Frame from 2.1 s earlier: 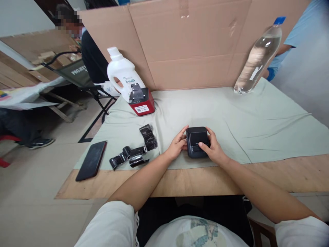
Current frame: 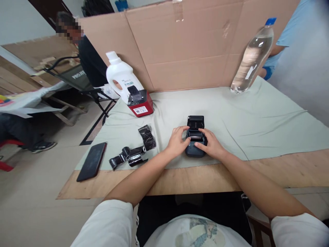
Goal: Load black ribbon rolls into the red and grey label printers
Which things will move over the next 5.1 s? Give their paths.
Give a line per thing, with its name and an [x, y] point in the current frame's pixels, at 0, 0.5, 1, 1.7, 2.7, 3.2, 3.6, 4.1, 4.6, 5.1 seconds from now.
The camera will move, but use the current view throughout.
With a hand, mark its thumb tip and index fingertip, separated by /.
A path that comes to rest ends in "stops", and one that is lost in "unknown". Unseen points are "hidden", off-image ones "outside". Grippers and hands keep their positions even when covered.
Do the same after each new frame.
thin ribbon roll with white core: [196, 135] [177, 125] [130, 143] [133, 141] stops
black ribbon roll: [136, 160] [136, 160] [136, 160] [152, 161] [200, 140] [200, 141] [198, 146] [198, 146] hidden hidden
left hand: [189, 138]/[191, 129] [174, 127]/[177, 125] [130, 144]/[132, 140] [147, 161]/[154, 155] [194, 138]/[199, 133] [192, 129]/[194, 124] [180, 122]/[184, 119] [194, 134]/[193, 128] [198, 142]/[195, 128] [193, 135]/[189, 127]
right hand: [195, 143]/[197, 130] [195, 144]/[198, 129] [195, 143]/[198, 129] [195, 143]/[198, 129] [199, 144]/[200, 127] [199, 144]/[199, 127] [208, 131]/[206, 126] [199, 138]/[200, 129] [199, 142]/[200, 129] [200, 137]/[200, 128]

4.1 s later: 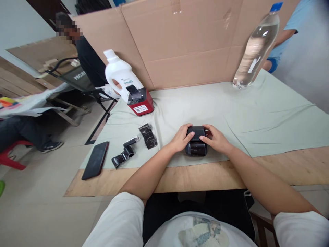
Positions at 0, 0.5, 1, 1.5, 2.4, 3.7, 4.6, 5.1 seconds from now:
grey label printer: [196, 141] [196, 142] [194, 140] [194, 138] [251, 98] stops
red label printer: [141, 103] [141, 103] [141, 103] [141, 103] [141, 103] [194, 121] [195, 127] [195, 127]
left hand: [194, 132]/[194, 126] [198, 139]/[195, 126] [193, 133]/[189, 125] [192, 131]/[188, 123] [197, 144]/[201, 146] [198, 125]/[180, 104] [181, 126]/[179, 114] [182, 130]/[185, 114]
right hand: [200, 136]/[200, 127] [199, 140]/[200, 126] [201, 135]/[201, 125] [199, 139]/[201, 125] [264, 100]/[264, 99] [206, 124]/[209, 109] [204, 125]/[198, 128] [196, 140]/[197, 136]

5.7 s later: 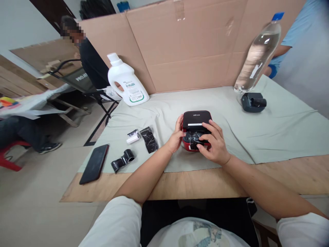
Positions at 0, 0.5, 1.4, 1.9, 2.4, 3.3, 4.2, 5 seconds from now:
black ribbon roll: [123, 160] [123, 160] [123, 160] [123, 160] [123, 160] [156, 166] [183, 133] hidden
black ribbon roll: [150, 139] [150, 139] [150, 139] [150, 139] [150, 139] [150, 139] [150, 139] [157, 142]
black ribbon roll: [196, 139] [196, 139] [198, 131] [164, 125] [146, 133] [119, 146] stops
left hand: [186, 135]/[183, 114] [186, 134]/[187, 119] [197, 131]/[199, 128] [175, 124]/[177, 118] unknown
right hand: [199, 144]/[201, 141] [205, 147]/[201, 135] [210, 141]/[206, 129] [209, 140]/[206, 128] [208, 140]/[205, 128] [207, 140]/[205, 129] [201, 145]/[202, 136] [201, 144]/[198, 137]

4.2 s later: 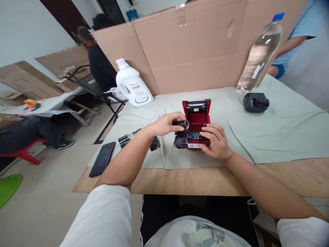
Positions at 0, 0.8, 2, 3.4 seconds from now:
black ribbon roll: [180, 131] hidden [128, 157] [128, 157]
black ribbon roll: [155, 143] [158, 140] [195, 134] [195, 134]
left hand: [182, 131]/[183, 124] [159, 135]/[163, 128] [188, 110]/[187, 100] [183, 133]/[187, 129]

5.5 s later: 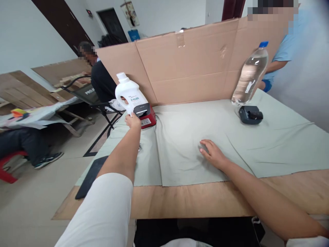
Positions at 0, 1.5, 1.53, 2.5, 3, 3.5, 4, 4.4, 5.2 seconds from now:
grey label printer: [250, 115] [191, 147] [189, 149] [196, 153] [198, 152] [200, 154] [200, 157] [200, 158] [200, 159]
left hand: [133, 112]/[134, 112] [183, 144]/[182, 135] [184, 144]/[180, 134] [189, 151]/[187, 137] [190, 149]/[188, 137] [191, 151]/[189, 138] [192, 154]/[192, 141] [193, 149]/[193, 143] [204, 157]/[201, 154]
right hand: [201, 149]/[199, 143] [190, 161]/[192, 144] [189, 163]/[190, 147] [200, 151]/[204, 138] [201, 154]/[203, 137] [206, 144]/[206, 139] [213, 137]/[211, 143] [209, 139]/[209, 144] [206, 144]/[206, 145]

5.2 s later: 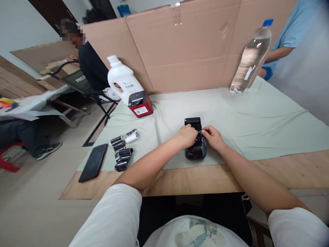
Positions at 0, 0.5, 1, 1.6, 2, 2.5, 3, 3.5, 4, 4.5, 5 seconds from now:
black ribbon roll: [196, 142] [196, 143] [196, 143] [170, 147] [140, 155] stops
black ribbon roll: [123, 158] [123, 158] [123, 158] [123, 158] [123, 158] [124, 159] [195, 146] [196, 144] [196, 145] [196, 154] [196, 154]
left hand: [200, 143]/[197, 140] [194, 141]/[197, 138] [194, 140]/[198, 136] [171, 144]/[176, 135] [131, 147]/[134, 140] [126, 156]/[131, 145] [198, 144]/[200, 137] [198, 141]/[202, 136] [199, 142]/[199, 135] [199, 147]/[186, 127] [198, 147]/[189, 129]
right hand: [202, 130]/[202, 132] [202, 130]/[203, 132] [201, 131]/[201, 128] [201, 130]/[202, 128] [201, 130]/[202, 128] [201, 131]/[201, 128] [201, 130]/[201, 128] [201, 130]/[201, 128] [202, 130]/[201, 128] [204, 126]/[202, 132] [196, 139]/[199, 132]

